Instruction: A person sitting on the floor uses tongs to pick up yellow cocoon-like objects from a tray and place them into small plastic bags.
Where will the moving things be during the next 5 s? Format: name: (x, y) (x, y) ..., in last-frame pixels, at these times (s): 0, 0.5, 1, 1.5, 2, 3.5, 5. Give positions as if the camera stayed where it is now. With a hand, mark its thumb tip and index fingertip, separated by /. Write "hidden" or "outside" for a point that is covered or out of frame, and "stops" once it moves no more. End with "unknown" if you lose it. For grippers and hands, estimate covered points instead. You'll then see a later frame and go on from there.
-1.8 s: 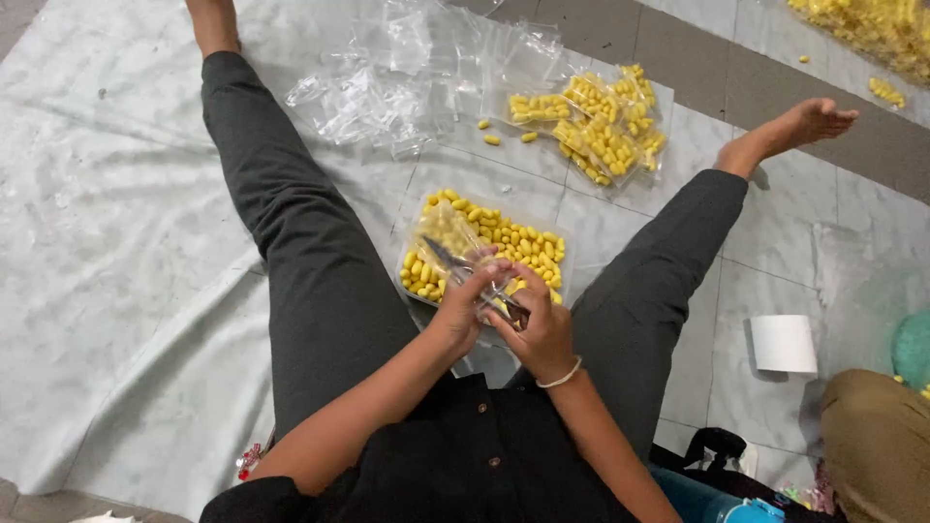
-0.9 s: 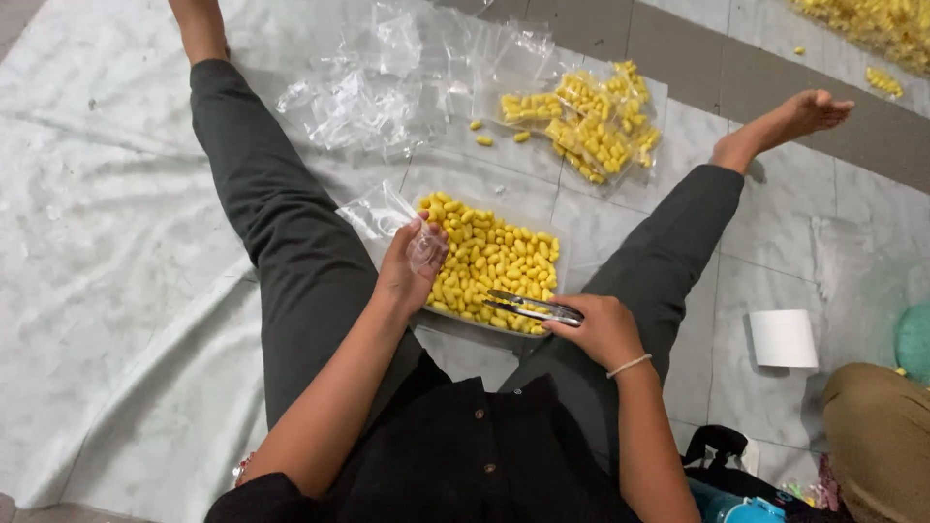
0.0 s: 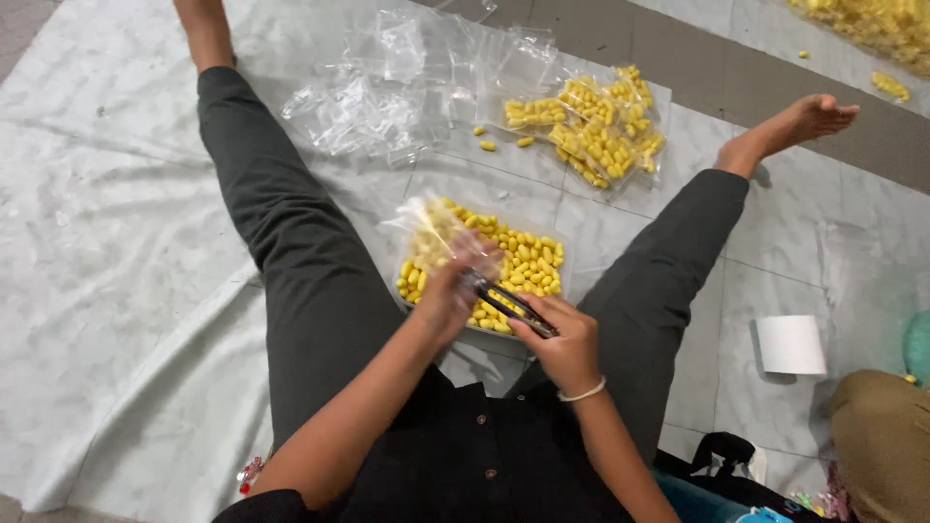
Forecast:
metal tongs with black tips: (510, 304) (500, 286) (512, 298) (493, 296) (498, 298) (484, 295) (540, 272)
small clear plastic bag: (443, 244) (465, 250) (460, 268) (462, 264) (465, 265) (463, 272) (437, 251)
left hand: (467, 255)/(477, 229) (444, 258)/(491, 231) (418, 235)/(443, 220) (443, 245)/(472, 224) (444, 245)/(478, 224) (465, 265)/(504, 249) (396, 217)/(434, 201)
right hand: (505, 322)/(516, 293) (509, 312)/(515, 297) (524, 325)/(535, 289) (501, 318)/(513, 291) (504, 321)/(524, 300) (495, 318)/(497, 295) (551, 290)/(556, 267)

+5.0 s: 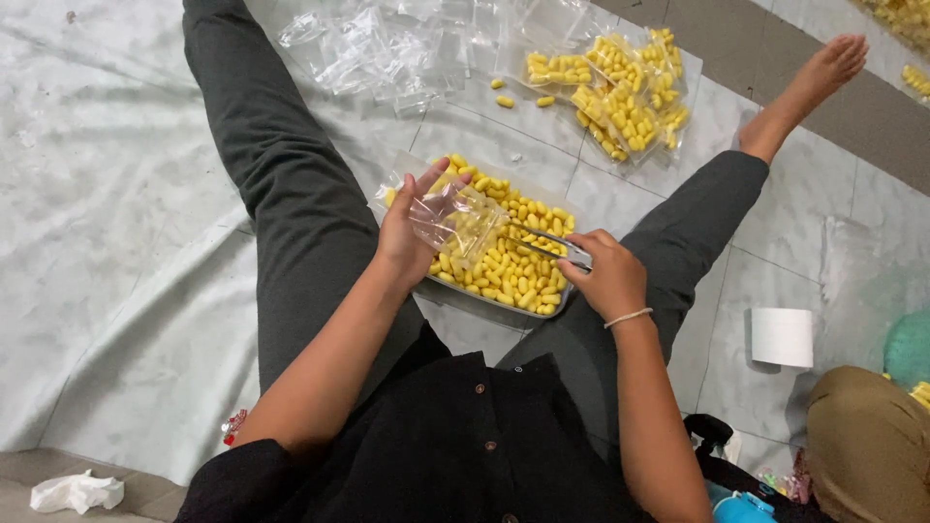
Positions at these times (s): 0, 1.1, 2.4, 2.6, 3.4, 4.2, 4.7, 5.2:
metal tongs with black tips: (549, 244) (522, 274) (500, 254) (504, 255) (498, 257) (485, 245) (554, 249) (542, 245)
small clear plastic bag: (446, 212) (427, 211) (450, 219) (462, 214) (456, 221) (450, 217) (429, 201) (436, 206)
yellow cocoon: hidden (426, 221) (440, 193) (434, 195) hidden hidden hidden hidden
left hand: (406, 172)/(447, 157) (382, 172)/(407, 153) (423, 179)/(460, 159) (447, 193)/(477, 170) (441, 203)/(486, 179) (424, 187)/(455, 157) (382, 168)/(416, 143) (394, 173)/(423, 156)
right hand: (560, 263)/(567, 241) (528, 299)/(544, 268) (507, 275)/(521, 248) (511, 271)/(525, 242) (503, 279)/(510, 253) (491, 274)/(495, 243) (566, 277)/(572, 250) (553, 263)/(556, 240)

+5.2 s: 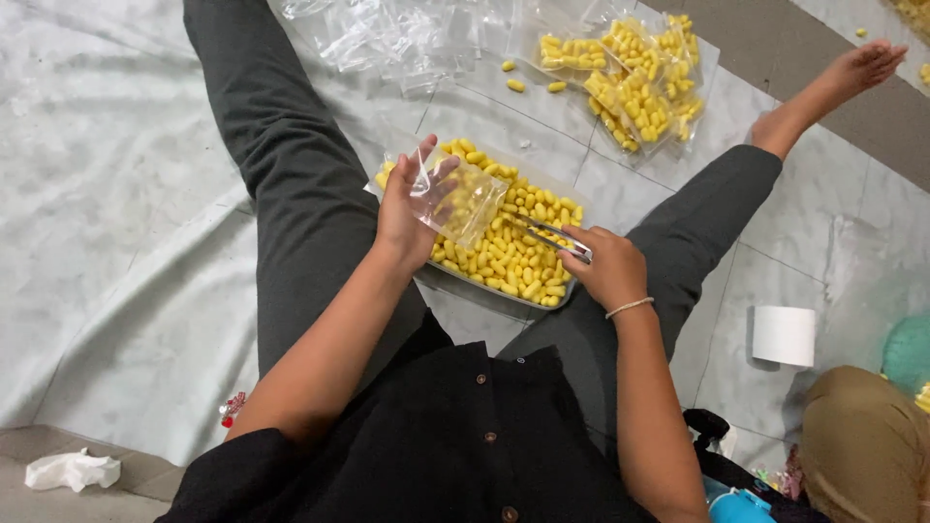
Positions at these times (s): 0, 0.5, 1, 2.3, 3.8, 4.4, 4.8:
metal tongs with black tips: (549, 235) (543, 228) (554, 257) (519, 243) (495, 229) (507, 234) (496, 245)
small clear plastic bag: (443, 192) (442, 192) (442, 193) (479, 217) (460, 203) stops
left hand: (402, 156)/(432, 139) (405, 159)/(434, 143) (403, 159)/(434, 143) (450, 175)/(483, 161) (439, 169)/(473, 151) (454, 173)/(486, 158) (452, 175)/(486, 166)
right hand: (561, 255)/(564, 231) (555, 248)/(557, 227) (568, 287)/(575, 257) (533, 266)/(538, 238) (506, 259)/(520, 227) (521, 259)/(529, 228) (506, 269)/(511, 236)

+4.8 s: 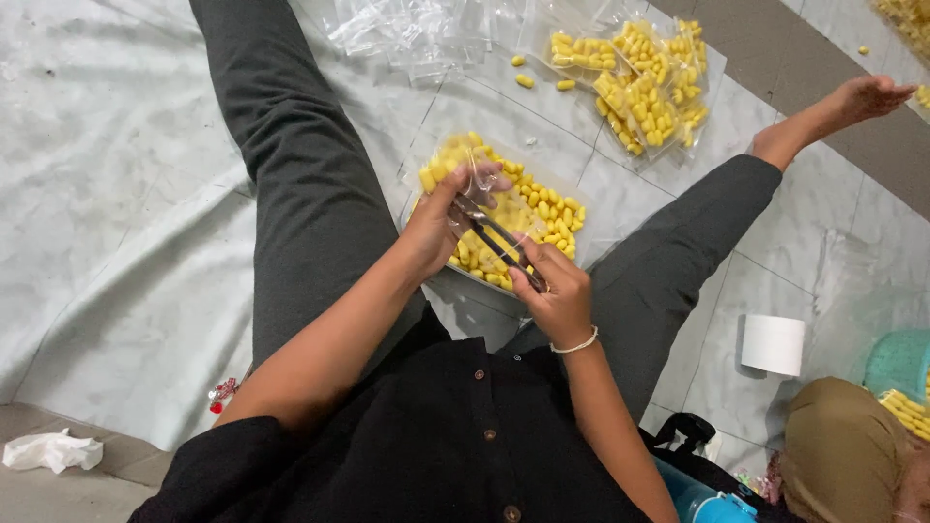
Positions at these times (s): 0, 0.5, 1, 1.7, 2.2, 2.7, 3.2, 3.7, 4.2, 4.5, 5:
metal tongs with black tips: (501, 243) (506, 237) (510, 235) (603, 235) (573, 248) (560, 261) (523, 246) (516, 233) (514, 239) (516, 236) (513, 228)
small clear plastic bag: (472, 196) (472, 197) (474, 198) (452, 172) (448, 179) (458, 184) (466, 194) (483, 200) stops
yellow cocoon: hidden hidden hidden hidden hidden (504, 207) (472, 194) (471, 165) (459, 173) hidden hidden
left hand: (462, 169)/(496, 162) (457, 164)/(494, 162) (461, 169)/(500, 159) (417, 143)/(449, 129) (412, 146)/(443, 133) (433, 154)/(465, 139) (447, 162)/(478, 152) (476, 169)/(492, 167) (456, 171)/(482, 160) (475, 176)/(491, 169) (473, 169)/(486, 168)
right hand: (510, 267)/(517, 235) (517, 263)/(526, 234) (520, 262)/(529, 236) (606, 261)/(619, 237) (583, 273)/(589, 251) (572, 292)/(579, 261) (538, 278)/(551, 243) (525, 264)/(537, 235) (525, 269)/(539, 241) (523, 260)/(532, 235) (517, 258)/(527, 232)

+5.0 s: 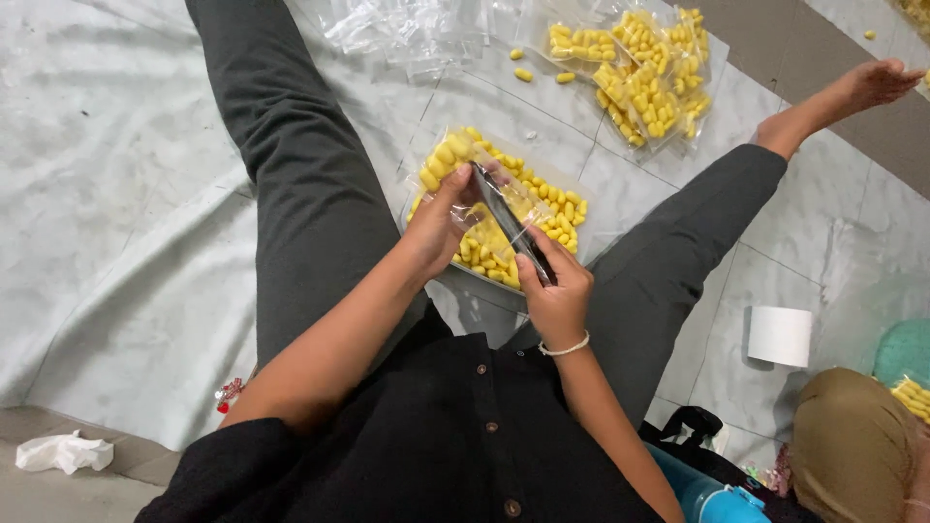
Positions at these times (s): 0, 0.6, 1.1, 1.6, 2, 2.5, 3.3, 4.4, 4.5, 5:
metal tongs with black tips: (513, 224) (546, 252) (566, 250) (562, 257) (532, 261) (507, 259) (483, 233) (559, 219) (560, 219) (516, 262)
small clear plastic bag: (477, 190) (452, 173) (450, 179) (444, 185) (434, 182) (435, 181) (460, 193) (446, 185) (446, 181) (438, 179)
yellow cocoon: hidden hidden hidden hidden (475, 215) (442, 190) hidden hidden hidden hidden
left hand: (471, 165)/(485, 164) (424, 146)/(454, 137) (430, 152)/(454, 137) (391, 141)/(441, 129) (370, 141)/(432, 128) (382, 143)/(438, 132) (435, 158)/(477, 136) (427, 156)/(454, 130) (426, 154)/(452, 127) (414, 158)/(439, 130)
right hand: (518, 253)/(527, 227) (555, 278)/(563, 248) (571, 273)/(580, 250) (573, 283)/(579, 253) (545, 291)/(548, 256) (520, 287)/(530, 251) (491, 265)/(507, 245) (561, 242)/(573, 223) (564, 243)/(576, 222) (524, 296)/(537, 269)

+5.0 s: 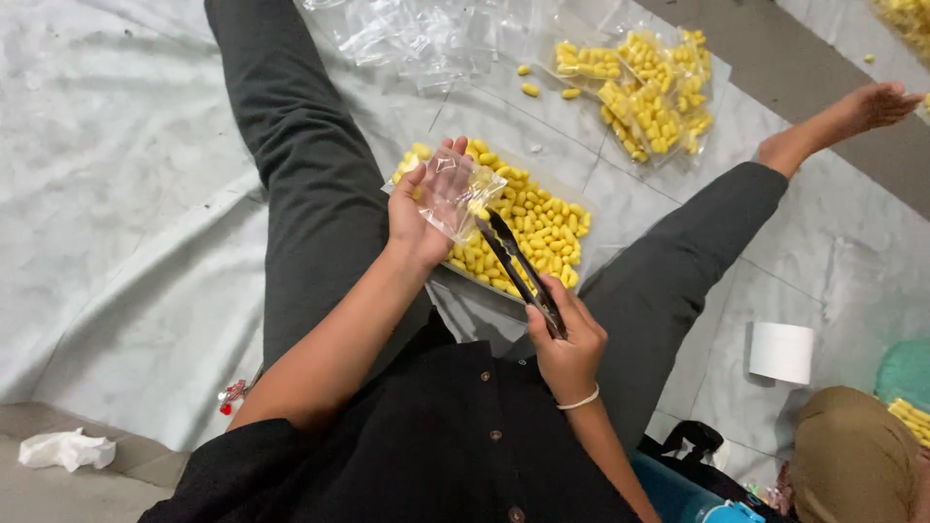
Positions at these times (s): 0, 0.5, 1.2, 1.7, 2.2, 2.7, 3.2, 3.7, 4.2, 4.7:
metal tongs with black tips: (522, 272) (541, 270) (526, 254) (506, 246) (605, 242) (587, 228) (532, 256) (544, 265) (520, 256) (521, 248)
small clear plastic bag: (446, 189) (451, 182) (471, 197) (473, 202) (457, 187) (463, 193) (448, 187) (470, 197) (478, 208) (478, 206)
yellow cocoon: (478, 211) (432, 190) (463, 193) hidden hidden hidden hidden hidden hidden hidden
yellow cocoon: hidden hidden hidden hidden hidden hidden (488, 195) (447, 199) (457, 207) (460, 210)
left hand: (424, 168)/(449, 142) (428, 161)/(455, 132) (454, 172)/(487, 142) (460, 183)/(496, 158) (437, 164)/(469, 139) (445, 168)/(473, 145) (429, 165)/(456, 144) (457, 169)/(482, 155) (466, 183)/(498, 161) (466, 183)/(491, 152)
right hand: (529, 305)/(542, 279) (555, 303)/(564, 272) (537, 282)/(546, 249) (518, 277)/(528, 247) (609, 271)/(625, 245) (588, 249)/(601, 233) (540, 289)/(553, 264) (559, 290)/(568, 259) (539, 284)/(542, 250) (535, 272)/(540, 240)

